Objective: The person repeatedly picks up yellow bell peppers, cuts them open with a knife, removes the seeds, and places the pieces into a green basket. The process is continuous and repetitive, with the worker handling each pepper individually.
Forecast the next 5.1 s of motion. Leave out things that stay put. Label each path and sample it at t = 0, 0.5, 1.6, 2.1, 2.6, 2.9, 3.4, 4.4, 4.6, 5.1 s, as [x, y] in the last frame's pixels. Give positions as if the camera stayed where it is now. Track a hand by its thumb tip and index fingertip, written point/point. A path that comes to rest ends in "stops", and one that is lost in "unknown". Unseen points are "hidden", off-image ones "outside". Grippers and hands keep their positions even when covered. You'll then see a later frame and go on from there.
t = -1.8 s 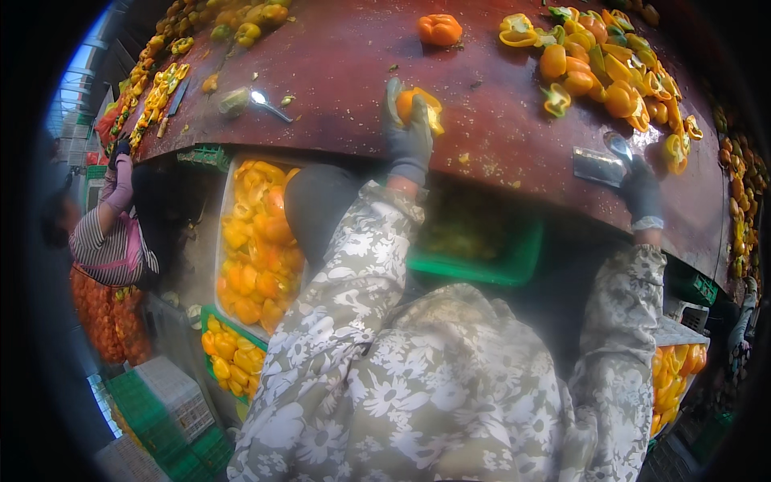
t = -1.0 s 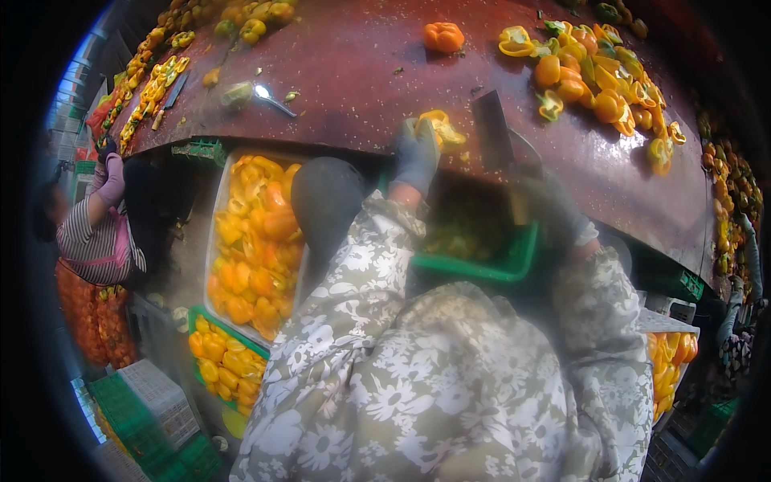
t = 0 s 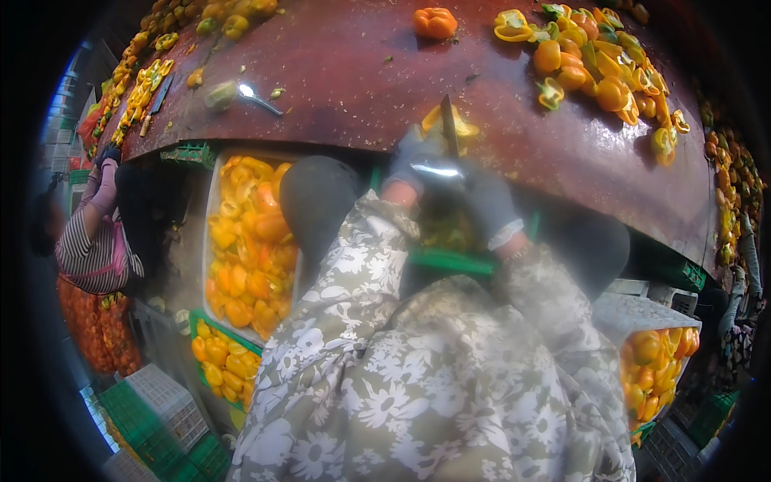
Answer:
cleaver with wooden handle: [451, 133] [487, 128] [587, 140] stops
metal coring spoon: [438, 170] [494, 149] [416, 229] [473, 206] [471, 189] [470, 178] [468, 161] hidden hidden [524, 132]
yellow pepper half: [436, 119] [371, 112] hidden [236, 171] hidden hidden hidden hidden hidden hidden
small yellow-green pepper piece: [549, 93] [549, 93] [549, 93] [549, 93] [547, 95] [471, 148] [451, 174] [476, 169] [453, 132] hidden
left hand: [436, 126]/[429, 134] [352, 109]/[377, 109] [433, 228]/[455, 220] [243, 175]/[230, 167] [251, 158]/[252, 136] [443, 130]/[474, 130] [442, 156]/[450, 126] [470, 140]/[478, 140] [457, 125]/[454, 117] [251, 160]/[233, 147]
right hand: [448, 183]/[459, 170] [501, 161]/[492, 148] [416, 269]/[394, 229] [490, 213]/[484, 193] [545, 101]/[554, 96] [491, 144]/[480, 117] [482, 201]/[484, 175] [485, 218]/[483, 201] [500, 219]/[502, 200] [536, 146]/[537, 141]

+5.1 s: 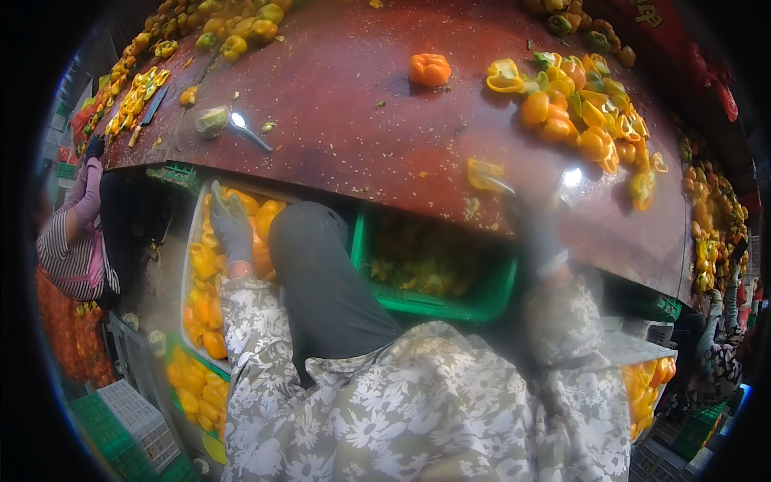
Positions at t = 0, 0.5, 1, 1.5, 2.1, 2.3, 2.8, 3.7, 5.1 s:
metal coring spoon: [499, 184] [460, 81] [469, 199] [472, 217] [474, 234] [475, 238] [471, 231] [457, 171] [480, 208]
yellow pepper half: [505, 76] [452, 102] [437, 200] [454, 207] [448, 195] [454, 185] [442, 168] [194, 255] hidden
left hand: [233, 197]/[216, 181] [288, 166]/[284, 138] [440, 192]/[443, 163] [438, 181]/[453, 175] [439, 174]/[436, 169] [462, 178]/[449, 162] [439, 154]/[427, 151] [209, 243]/[177, 240] [301, 32]/[277, 34]
right hand: [509, 199]/[511, 193] [463, 110]/[461, 105] [475, 232]/[480, 217] [446, 256]/[441, 250] [468, 269]/[469, 247] [478, 267]/[480, 252] [463, 265]/[471, 251] [467, 189]/[472, 177] [500, 219]/[501, 209]

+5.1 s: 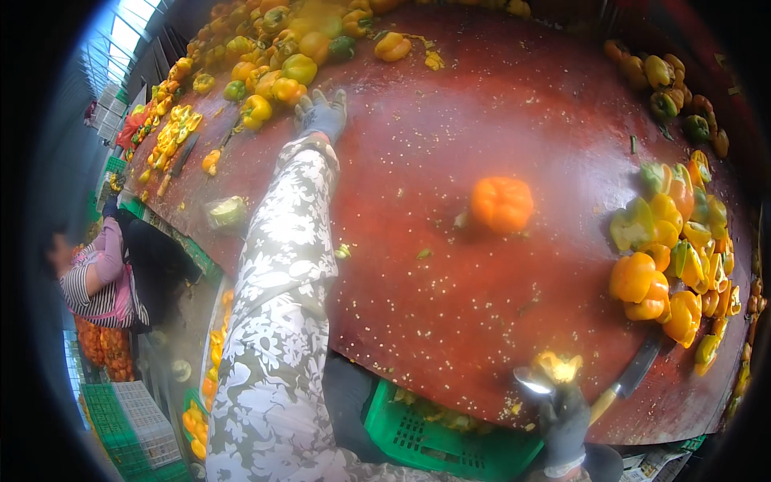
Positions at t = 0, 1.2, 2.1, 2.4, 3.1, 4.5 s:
metal coring spoon: [534, 383] [529, 357] hidden hidden [554, 355] [574, 302]
flat yellow pepper slice: [558, 365] [553, 360] [572, 371] [579, 393] hidden hidden
orange bell pepper: [501, 204] [501, 204] [501, 204] [501, 204] [524, 235] [504, 386]
left hand: [342, 92]/[314, 90] [511, 260]/[516, 221] [531, 402]/[547, 365] [516, 419]/[536, 398] [519, 254]/[510, 199] [507, 372]/[511, 357]
right hand: [551, 401]/[558, 390] [544, 384]/[551, 362] [580, 363]/[582, 358] [589, 370]/[600, 350] [547, 386]/[558, 367] [570, 328]/[574, 319]

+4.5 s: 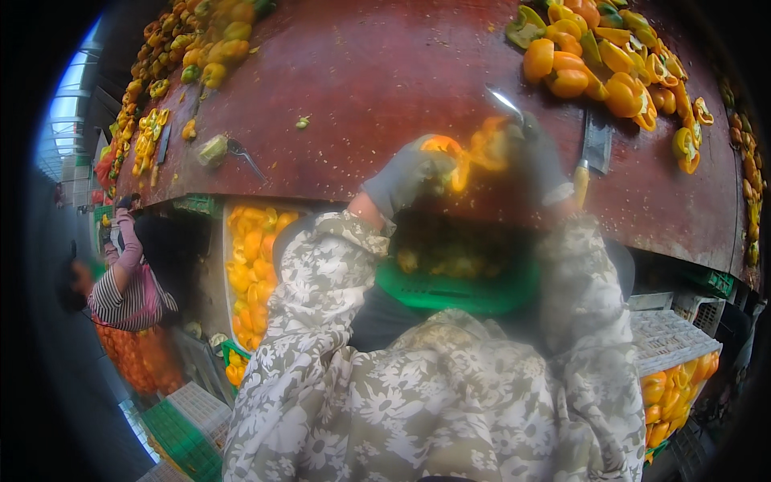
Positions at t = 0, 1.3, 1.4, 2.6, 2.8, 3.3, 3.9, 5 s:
metal coring spoon: [506, 104] [482, 182] [479, 182] [466, 110] [474, 103] [479, 148] [483, 203] [536, 48]
orange bell pepper: [447, 159] [469, 144] [464, 145] [417, 124] [417, 124] [417, 124] [417, 124] [349, 51]
orange pepper half: [490, 142] [474, 107] [474, 107] [462, 135] [463, 149] [455, 142] [467, 119] [371, 69]
yellow-orange pepper half: [538, 60] [538, 60] [538, 60] [538, 60] [538, 60] [538, 60] [538, 60] [520, 56]
yellow-orange bell pepper: [569, 76] [569, 76] [569, 76] [569, 76] [569, 76] [569, 76] [569, 76] [565, 94]
left hand: [452, 156]/[457, 151] [440, 124]/[462, 123] [442, 125]/[464, 126] [463, 166]/[467, 160] [447, 133]/[473, 140] [440, 124]/[455, 128] [455, 103]/[464, 121] [387, 70]/[368, 50]
right hand: [513, 126]/[515, 120] [476, 179]/[472, 206] [477, 182]/[475, 208] [473, 141]/[478, 111] [471, 148]/[475, 131] [477, 176]/[477, 171] [505, 221]/[505, 203] [532, 74]/[540, 50]

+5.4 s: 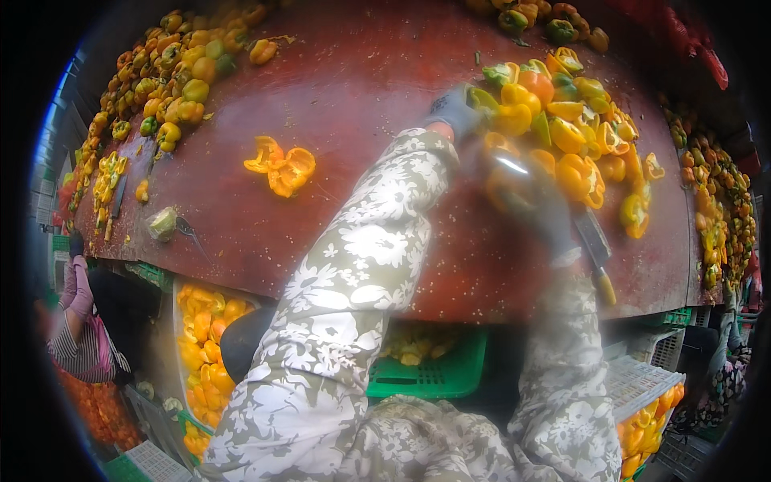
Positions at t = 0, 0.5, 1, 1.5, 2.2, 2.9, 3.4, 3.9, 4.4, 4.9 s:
metal coring spoon: [511, 164] [539, 162] [538, 174] [424, 202] [410, 269] [423, 241] [432, 220] [441, 197] [411, 261] [435, 247]
green-yellow pepper half: [482, 101] [481, 96] [483, 104] [415, 257] [393, 240] [387, 246] [305, 200] stops
yellow-orange pepper half: [498, 147] [395, 186] [395, 186] [395, 186] [395, 186] [395, 186] [401, 181] [403, 239] [388, 223] [380, 215]
left hand: [488, 113]/[472, 97] [463, 104]/[443, 70] [475, 105]/[456, 91] [411, 235]/[424, 213] [382, 223]/[371, 199] [370, 210]/[397, 215] [409, 195]/[387, 158] [402, 240]/[413, 223] [383, 205]/[408, 198] [390, 208]/[378, 195]
right hand: [505, 185]/[515, 157] [528, 207]/[521, 194] [517, 209]/[512, 198] [437, 238]/[433, 220] [405, 282]/[398, 285] [404, 290]/[401, 275] [449, 251]/[453, 242] [431, 233]/[425, 227] [415, 279]/[409, 274] [461, 260]/[465, 247]

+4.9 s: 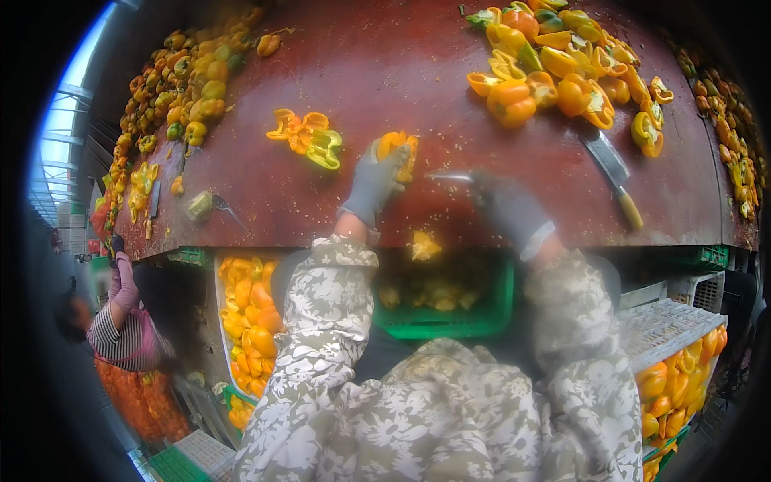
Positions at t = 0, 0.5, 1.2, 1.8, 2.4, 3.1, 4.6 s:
cleaver with wooden handle: [611, 165] [611, 165] [612, 166] [505, 138] [448, 146] [421, 144] [480, 125]
metal coring spoon: [451, 177] [451, 140] [625, 163] [529, 158] [489, 173] [423, 165] [473, 130]
yellow-orange pepper half: [396, 155] [370, 146] stops
yellow-orange bell pepper: [512, 104] [446, 164] [433, 157] [438, 147] [436, 154] [433, 139] [414, 159]
left hand: [405, 148]/[395, 141] [445, 178]/[423, 136] [430, 145]/[410, 136] [439, 143]/[412, 138] [437, 149]/[413, 146] [421, 148]/[414, 149] [396, 150]/[418, 139]
right hand: [477, 187]/[481, 175] [461, 175]/[464, 140] [615, 169]/[625, 165] [539, 195]/[533, 171] [492, 197]/[478, 176] [438, 174]/[440, 160] [469, 171]/[474, 161]

